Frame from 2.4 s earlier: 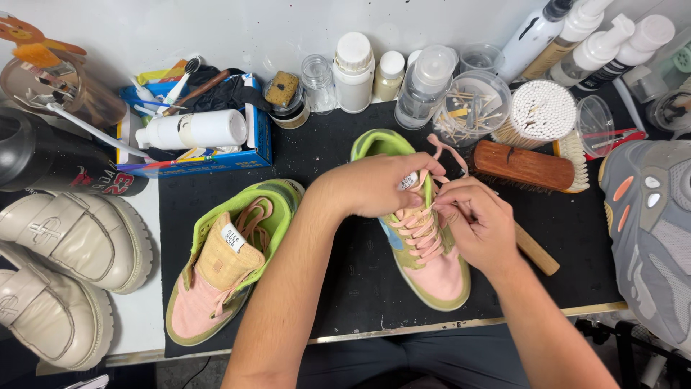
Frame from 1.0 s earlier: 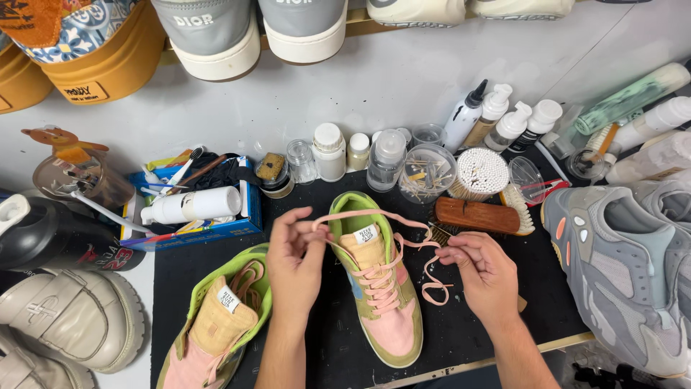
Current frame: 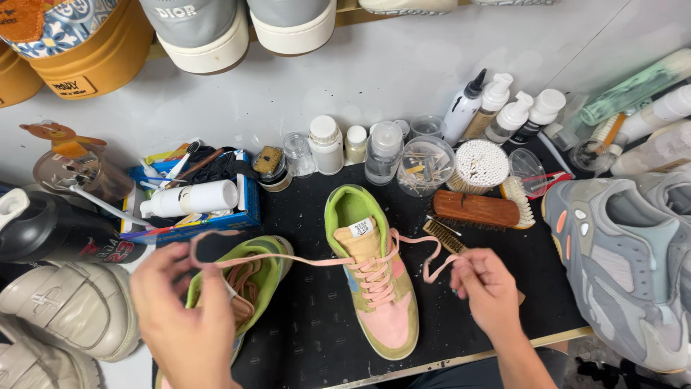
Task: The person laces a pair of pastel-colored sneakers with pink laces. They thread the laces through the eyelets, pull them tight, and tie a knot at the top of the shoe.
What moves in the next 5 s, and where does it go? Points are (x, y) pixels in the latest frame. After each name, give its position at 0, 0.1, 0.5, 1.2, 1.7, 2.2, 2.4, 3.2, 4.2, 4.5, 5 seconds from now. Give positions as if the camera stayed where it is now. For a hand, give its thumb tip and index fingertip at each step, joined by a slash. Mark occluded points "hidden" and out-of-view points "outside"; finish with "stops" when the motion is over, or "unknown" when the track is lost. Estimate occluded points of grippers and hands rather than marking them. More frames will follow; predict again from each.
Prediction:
pink shoelace: (374, 268) (369, 267) (373, 271) (370, 255) (375, 261) (383, 265) (381, 264) (380, 271) (350, 255) (357, 258) (368, 269)
left hand: (211, 268)/(188, 251) (246, 279)/(230, 260) (358, 300)/(358, 284) (404, 283)/(400, 269) (393, 286)/(382, 261) (374, 257)/(372, 246) (373, 255)/(371, 246) (349, 235)/(349, 233) (42, 236)/(56, 233) (252, 208)/(242, 202) (365, 254)/(363, 244)
right hand: (454, 262)/(451, 257) (460, 252)/(454, 249) (441, 267)/(434, 258) (416, 296)/(416, 270) (406, 231)/(402, 224) (396, 244)/(399, 239) (390, 248)/(396, 244) (383, 231)/(373, 229) (379, 228)/(374, 234) (382, 229)/(376, 234) (376, 255)/(370, 245)

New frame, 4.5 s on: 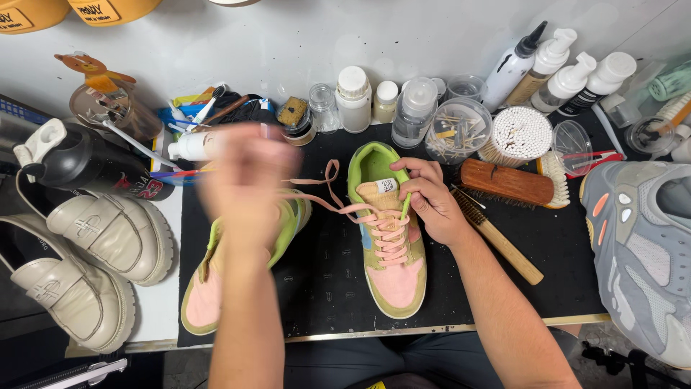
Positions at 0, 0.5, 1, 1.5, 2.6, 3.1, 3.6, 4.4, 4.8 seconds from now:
pink shoelace: (378, 224) (387, 234) (392, 226) (394, 224) (396, 229) (395, 231) (396, 237) (365, 246) (377, 257)
left hand: (271, 157)/(261, 150) (386, 217)/(385, 207) (388, 202)/(380, 191) (394, 187)/(375, 180) (390, 207)/(369, 209) (374, 206)/(363, 207) (385, 174)/(377, 196) (384, 162)/(386, 176) (384, 157)/(381, 177)
right hand: (407, 194)/(400, 198) (397, 220)/(393, 209) (400, 206)/(405, 200) (399, 199)/(406, 195) (397, 251)/(392, 185) (398, 243)/(394, 184) (396, 228)/(402, 180) (356, 234)/(347, 222) (416, 243)/(423, 238)

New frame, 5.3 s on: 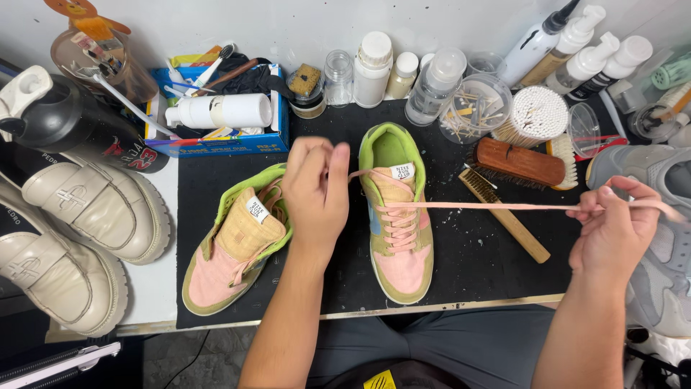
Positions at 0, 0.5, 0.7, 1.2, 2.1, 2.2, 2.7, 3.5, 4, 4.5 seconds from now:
pink shoelace: (416, 210) (410, 219) (406, 216) (394, 224) (382, 212) (387, 220) (394, 216) (395, 221) (416, 210) (420, 211)
left hand: (352, 150)/(345, 160) (406, 198)/(400, 188) (401, 208)/(390, 194) (340, 246)/(337, 240) (217, 286)/(206, 283) (271, 261)/(264, 251) (367, 201)/(361, 190) (377, 198)/(375, 183) (370, 189)/(373, 184) (377, 193)/(376, 182)
right hand: (602, 187)/(610, 182) (454, 206)/(461, 180) (412, 212)/(409, 186) (414, 212)/(411, 209) (425, 191)/(425, 196) (421, 195)/(422, 198) (409, 193)/(394, 192) (389, 202)/(386, 191) (604, 156)/(595, 154) (614, 173)/(606, 176)

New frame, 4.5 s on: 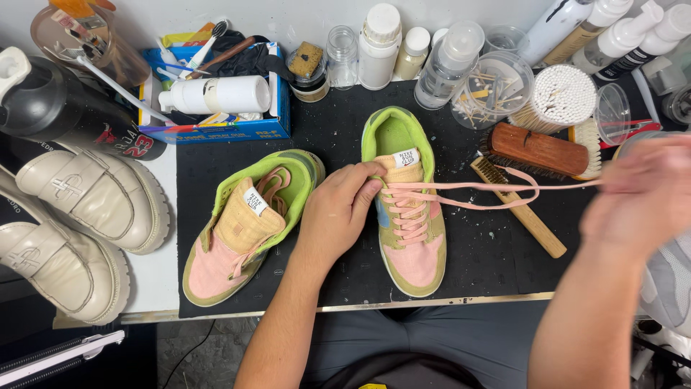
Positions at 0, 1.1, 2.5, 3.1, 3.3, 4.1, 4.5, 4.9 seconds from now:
pink shoelace: (426, 199) (410, 205) (414, 202) (414, 203) (415, 202) (413, 204) (411, 199) (412, 198)
left hand: (381, 183)/(381, 171) (386, 198)/(381, 185) (382, 186)/(379, 181) (406, 189)/(403, 184) (404, 193)/(405, 188) (407, 196)/(406, 185) (397, 193)/(403, 170) (387, 188)/(389, 172)
right hand: (642, 163)/(633, 165) (424, 169)/(429, 165) (436, 167)/(443, 164) (429, 167)/(437, 152) (424, 164)/(429, 149) (420, 165)/(418, 152) (421, 162)/(422, 151) (434, 159)/(435, 154)

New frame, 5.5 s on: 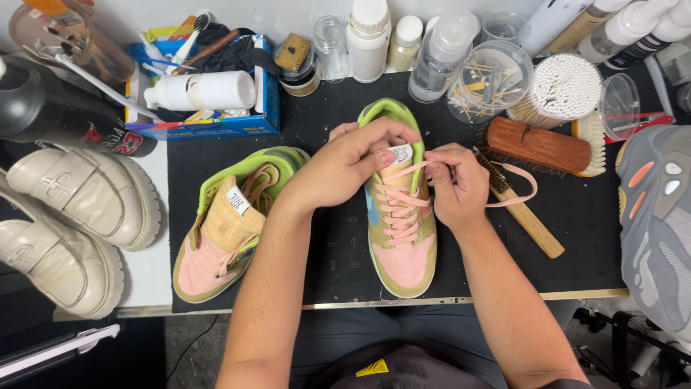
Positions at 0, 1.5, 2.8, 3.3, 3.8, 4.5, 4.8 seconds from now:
pink shoelace: (405, 200) (424, 201) (410, 214) (409, 212) (408, 211) (393, 203) (381, 196)
left hand: (391, 158)/(409, 142) (406, 226)/(406, 211) (399, 198)/(401, 181) (402, 190)/(403, 178) (404, 189)/(406, 177) (347, 145)/(351, 149) (155, 131)/(165, 133)
right hand: (427, 153)/(428, 147) (520, 176)/(527, 175) (432, 193)/(433, 186) (431, 192)/(434, 183) (421, 191)/(421, 177) (427, 168)/(413, 164) (425, 166)/(412, 162)

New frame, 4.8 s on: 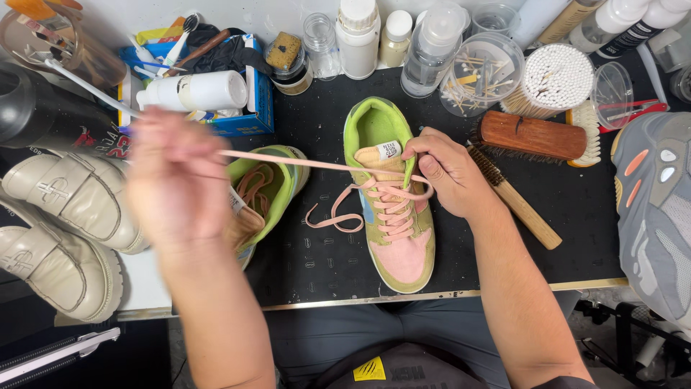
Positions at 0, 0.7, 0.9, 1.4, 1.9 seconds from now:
pink shoelace: (378, 192) (389, 204) (393, 202) stops
left hand: (149, 135)/(158, 137) (376, 186)/(374, 172) (384, 182)/(384, 170) (391, 180)/(379, 175) (384, 148)/(371, 151)
right hand: (421, 160)/(408, 157) (408, 195)/(402, 186) (415, 200)/(408, 187) (409, 175)/(414, 174) (411, 179)/(415, 178)

